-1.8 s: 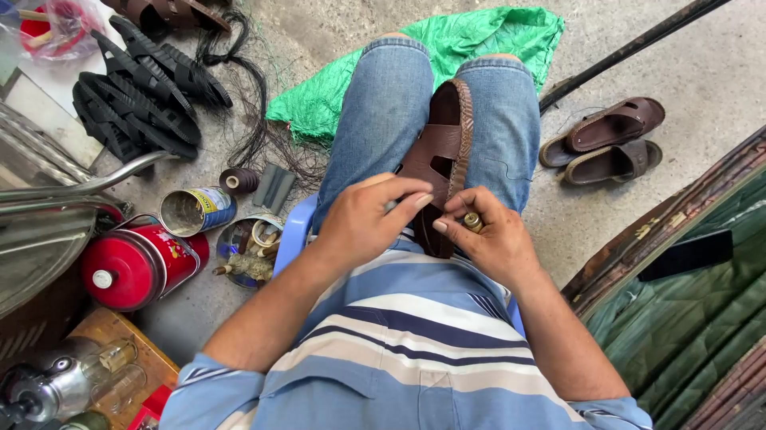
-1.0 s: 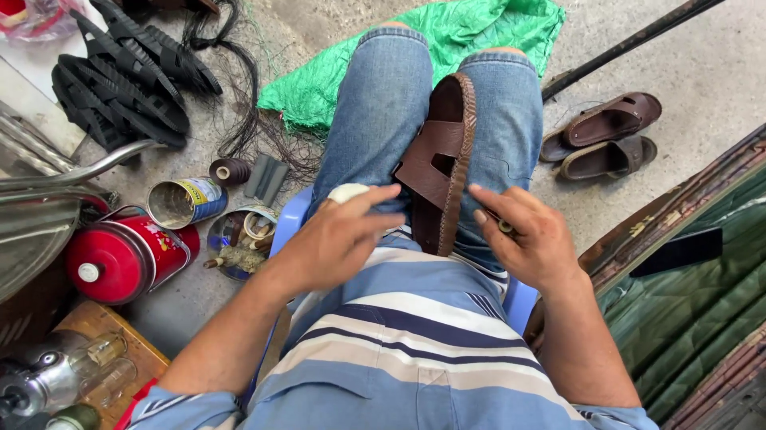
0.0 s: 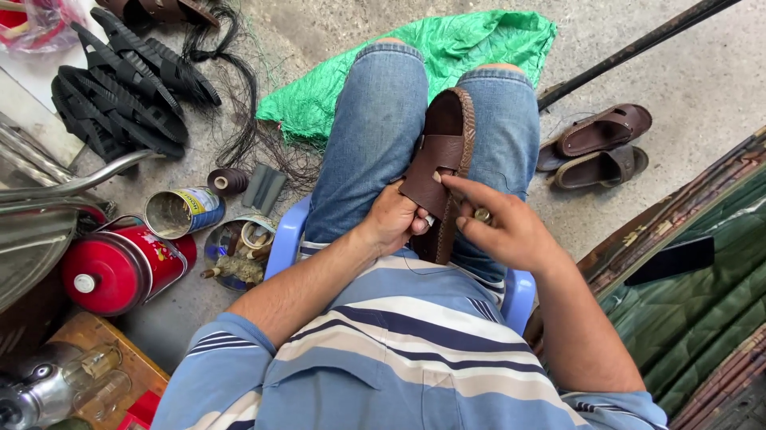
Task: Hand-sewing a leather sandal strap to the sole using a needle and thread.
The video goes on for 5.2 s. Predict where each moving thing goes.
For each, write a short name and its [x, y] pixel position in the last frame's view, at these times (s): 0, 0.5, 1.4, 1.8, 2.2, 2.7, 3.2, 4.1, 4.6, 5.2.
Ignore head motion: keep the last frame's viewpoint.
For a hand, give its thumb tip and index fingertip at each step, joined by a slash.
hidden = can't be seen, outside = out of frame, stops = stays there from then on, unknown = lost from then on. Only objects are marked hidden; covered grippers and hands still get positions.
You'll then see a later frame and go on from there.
wooden-handled stitching awl: [481, 215] [481, 217] [497, 200] [519, 200] [498, 198] [498, 190] stops
thin dark sewing thread: [427, 227] [425, 227] [460, 184] [473, 187] [467, 180] [466, 170] stops
left hand: [438, 188]/[430, 193] [428, 194]/[428, 196] [422, 199]/[421, 201] [392, 235]/[398, 231] [410, 199]/[417, 190] [434, 188]/[426, 191] [429, 194]/[423, 194] [400, 205]/[409, 198] [410, 196]/[404, 204] [252, 256]/[251, 256]
right hand: [462, 223]/[444, 179] [458, 197]/[456, 181] [471, 193]/[469, 169] [488, 192]/[487, 170] [472, 186]/[475, 160] [470, 175]/[475, 156] [471, 171]/[475, 167] [472, 168]/[475, 164] [472, 166]/[474, 163] [475, 168]/[479, 168]

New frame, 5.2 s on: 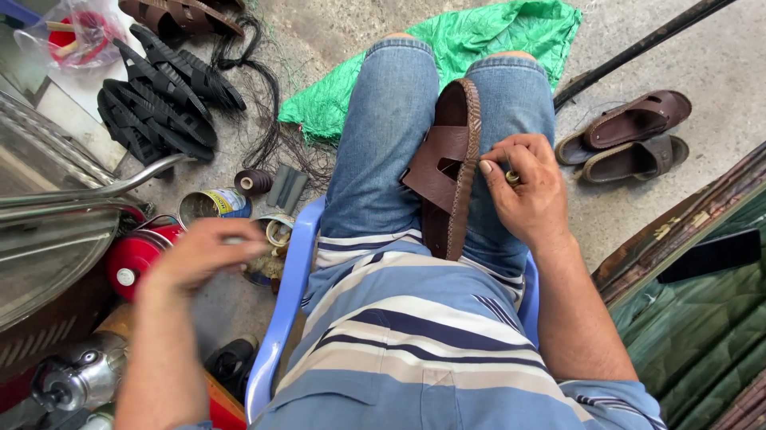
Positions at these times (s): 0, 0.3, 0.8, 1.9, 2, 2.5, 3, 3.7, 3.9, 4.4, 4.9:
wooden-handled stitching awl: [512, 176] [520, 227] [518, 167] [509, 162] [509, 158] [488, 163] [498, 158] [506, 137] [499, 138] [491, 134] hidden
thin dark sewing thread: [478, 162] [481, 219] hidden hidden hidden hidden hidden hidden [413, 214] [421, 205] hidden
left hand: [267, 247]/[267, 248] [229, 219]/[227, 183] [431, 216]/[409, 177] [470, 139]/[467, 140] [473, 139]/[473, 141] [470, 138]/[466, 136] [392, 213]/[396, 192] [385, 236]/[389, 231] [385, 255]/[395, 253] [417, 197]/[399, 191] [424, 190]/[414, 175]
right hand: [484, 157]/[488, 157] [491, 233]/[492, 230] [498, 173]/[485, 151] [500, 178]/[480, 151] [498, 176]/[479, 149] [473, 157]/[491, 158] [486, 158]/[480, 149] [493, 151]/[482, 143] [489, 150]/[478, 143] [484, 148]/[467, 143] [472, 146]/[474, 145]

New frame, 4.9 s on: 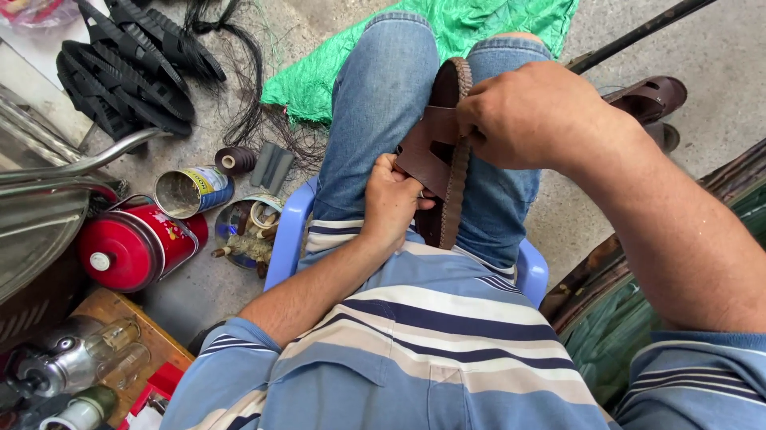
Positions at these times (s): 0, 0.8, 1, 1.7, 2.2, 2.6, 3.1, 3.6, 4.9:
wooden-handled stitching awl: hidden hidden hidden [531, 177] [503, 164] [507, 159] [512, 153] [510, 158] [526, 159]
left hand: [421, 181]/[412, 164] [427, 175]/[405, 168] [416, 178]/[399, 171] [457, 161]/[460, 148] [445, 179]/[450, 173] [427, 184]/[430, 173] [393, 236]/[405, 242] [406, 208]/[405, 187] [183, 186]/[187, 194]
right hand: [476, 138]/[477, 136] [470, 146]/[486, 139] [471, 150]/[468, 140] [505, 191]/[484, 128] [473, 167]/[483, 161] unknown

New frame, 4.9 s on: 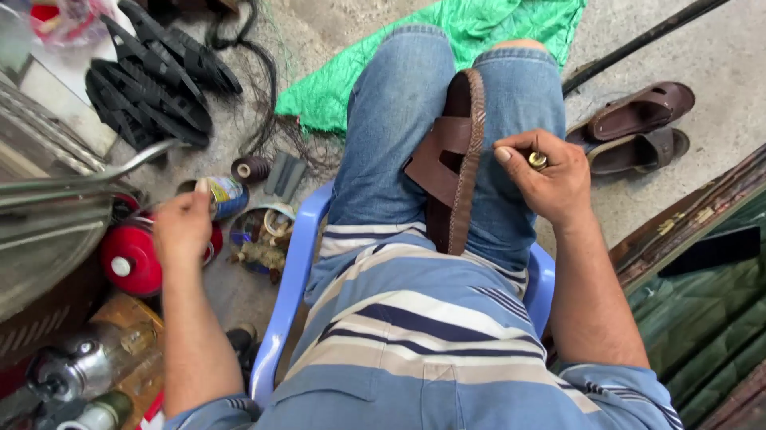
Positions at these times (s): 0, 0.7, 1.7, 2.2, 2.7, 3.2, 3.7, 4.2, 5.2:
wooden-handled stitching awl: [536, 159] [542, 159] hidden hidden [504, 143] [534, 157] [534, 157] [534, 157] hidden
thin dark sewing thread: hidden hidden hidden hidden hidden [420, 180] [420, 184] [448, 290] [427, 181]
left hand: [206, 191]/[209, 198] [456, 135]/[471, 114] [476, 126]/[481, 119] [465, 190]/[454, 156] [429, 171]/[431, 159] [404, 192]/[407, 183] [402, 193]/[408, 185] [442, 277]/[457, 264] [415, 190]/[417, 177]
right hand: [500, 147]/[500, 142] [531, 167]/[504, 135] [500, 147]/[505, 145] [492, 144]/[484, 132] [498, 151]/[501, 140] [480, 198]/[464, 157] [467, 180]/[477, 175] [471, 326]/[449, 320] [498, 164]/[476, 144]

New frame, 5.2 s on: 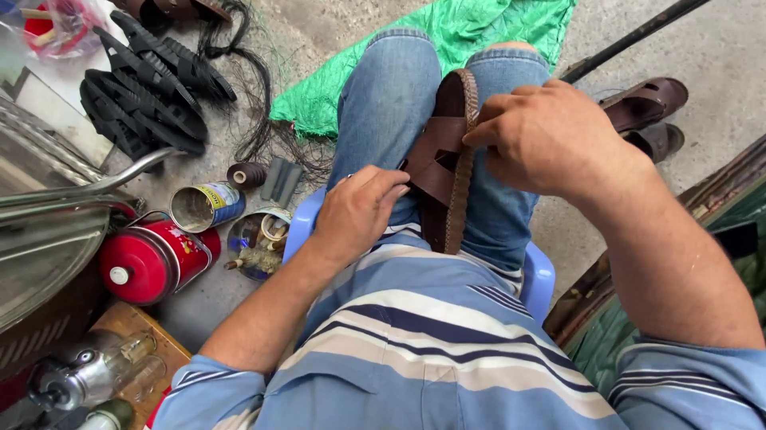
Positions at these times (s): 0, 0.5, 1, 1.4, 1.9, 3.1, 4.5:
thin dark sewing thread: [415, 183] hidden hidden hidden hidden hidden [483, 147]
left hand: [404, 192]/[405, 178] [444, 166]/[449, 162] [436, 167]/[419, 144] [440, 166]/[424, 149] [438, 164]/[425, 149] [438, 162]/[421, 156] [478, 143]/[481, 134]
right hand: [485, 163]/[463, 145] [478, 135]/[484, 135] [477, 146]/[470, 140] [472, 137]/[478, 137] [472, 137]/[467, 138] [466, 137]/[466, 136] [485, 166]/[481, 112]

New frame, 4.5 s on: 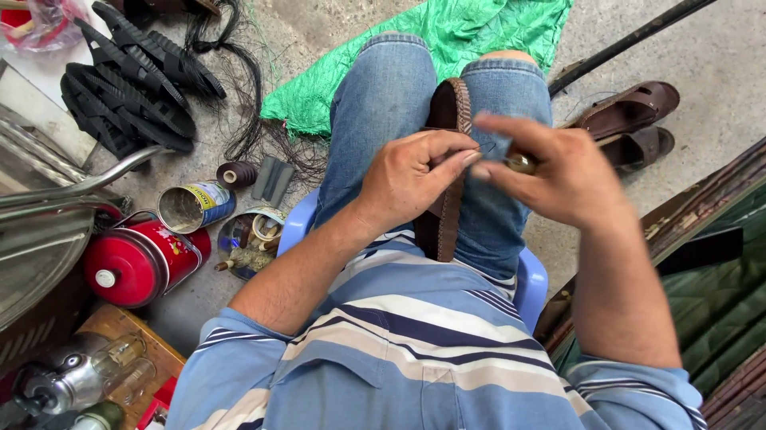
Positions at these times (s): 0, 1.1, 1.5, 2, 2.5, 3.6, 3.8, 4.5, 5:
wooden-handled stitching awl: [519, 161] [537, 181] [505, 147] [512, 165] [605, 205] [509, 160] [506, 158] hidden hidden
thin dark sewing thread: [476, 160] [417, 172] [464, 142] [458, 165] [523, 194] hidden hidden hidden hidden
left hand: [472, 157]/[475, 147] [398, 189]/[389, 185] [410, 167]/[431, 172] [434, 179]/[434, 166] [305, 178]/[330, 180] [450, 174]/[451, 99] [444, 172]/[460, 100] [460, 174]/[470, 104] [406, 191]/[403, 150]
right hand: [479, 179]/[475, 124] [498, 177]/[499, 132] [475, 147]/[478, 139] [473, 156]/[473, 150] [564, 205]/[561, 199] [507, 163]/[471, 145] [498, 174]/[474, 143] [482, 155]/[477, 150] [483, 155]/[473, 139]

